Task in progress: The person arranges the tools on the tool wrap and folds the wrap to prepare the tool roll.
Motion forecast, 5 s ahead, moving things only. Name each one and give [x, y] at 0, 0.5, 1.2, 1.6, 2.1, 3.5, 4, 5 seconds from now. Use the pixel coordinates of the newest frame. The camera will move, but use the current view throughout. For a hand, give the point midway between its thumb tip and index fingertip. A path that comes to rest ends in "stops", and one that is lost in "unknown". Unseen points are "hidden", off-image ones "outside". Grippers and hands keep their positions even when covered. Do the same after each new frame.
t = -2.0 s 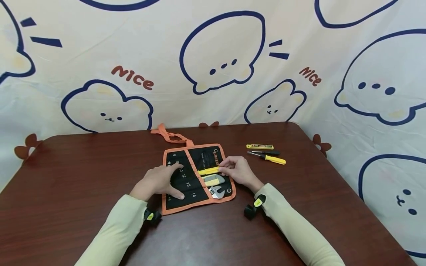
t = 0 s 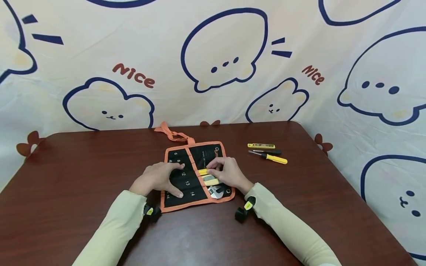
yellow-handled screwdriver: [274, 158] [274, 158] [273, 158] [273, 158] [270, 158] [227, 162] [224, 162] [213, 163]
right hand: [203, 170] [219, 164] [269, 157] [271, 159] [267, 158] [226, 161] [222, 162] [211, 162]

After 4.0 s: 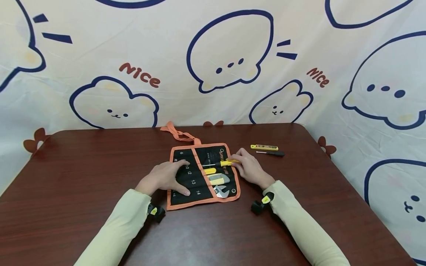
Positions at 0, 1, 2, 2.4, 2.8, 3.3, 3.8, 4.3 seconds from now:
yellow-handled screwdriver: [227, 163] [216, 163] [215, 163] [216, 163] [215, 161] [211, 164] stops
left hand: [187, 177] [188, 176] [198, 168] [196, 168] [197, 167] [197, 167] [196, 167] [182, 172]
right hand: [225, 162] [214, 162] [213, 162] [213, 161] [214, 161] [210, 162] [213, 163] [215, 163]

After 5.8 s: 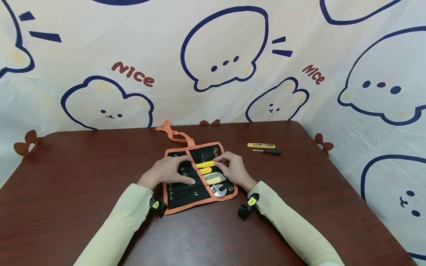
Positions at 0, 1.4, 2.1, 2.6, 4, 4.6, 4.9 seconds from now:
right hand: [210, 162] [206, 162] [199, 162] [199, 163] [268, 152] stops

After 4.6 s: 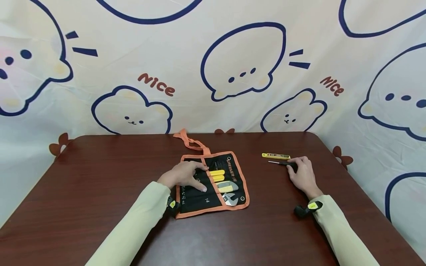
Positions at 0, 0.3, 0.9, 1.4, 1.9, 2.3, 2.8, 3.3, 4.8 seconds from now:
small black screwdriver: [284, 163] [282, 162] [269, 160] [230, 165] [228, 168] [229, 165] [226, 168] [219, 168] [215, 166]
left hand: [204, 179] [204, 178] [206, 180] [205, 177] [206, 175] [206, 172] [206, 170] [206, 171] [191, 173]
right hand: [284, 164] [282, 163] [267, 161] [231, 165] [227, 167] [227, 165] [223, 166] [217, 165] [217, 167]

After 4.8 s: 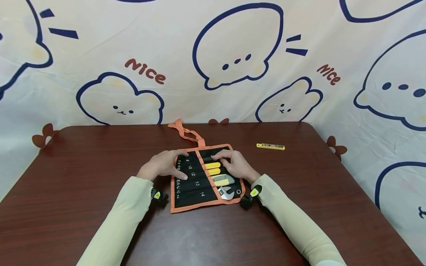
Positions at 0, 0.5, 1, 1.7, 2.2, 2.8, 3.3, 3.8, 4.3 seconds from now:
yellow voltage tester pen: [270, 146] [270, 146] [270, 146] [271, 147] [266, 145] [238, 146] [218, 152] [216, 155] [215, 155]
right hand: [211, 159] [213, 158] [251, 145] [272, 145] [267, 146] [241, 147] [220, 150] [218, 152] [216, 152]

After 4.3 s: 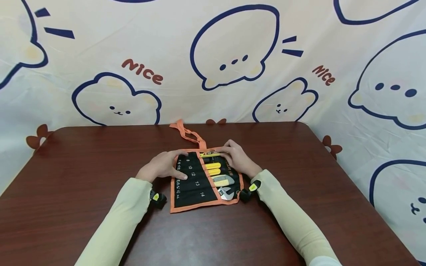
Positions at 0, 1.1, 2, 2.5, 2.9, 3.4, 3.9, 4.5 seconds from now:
left hand: [184, 165] [187, 164] [187, 163] [187, 163] [187, 164] [186, 163] [180, 168] [182, 193]
right hand: [213, 152] [218, 151] [213, 153] [209, 154] [211, 154] [208, 153] [210, 158] [218, 178]

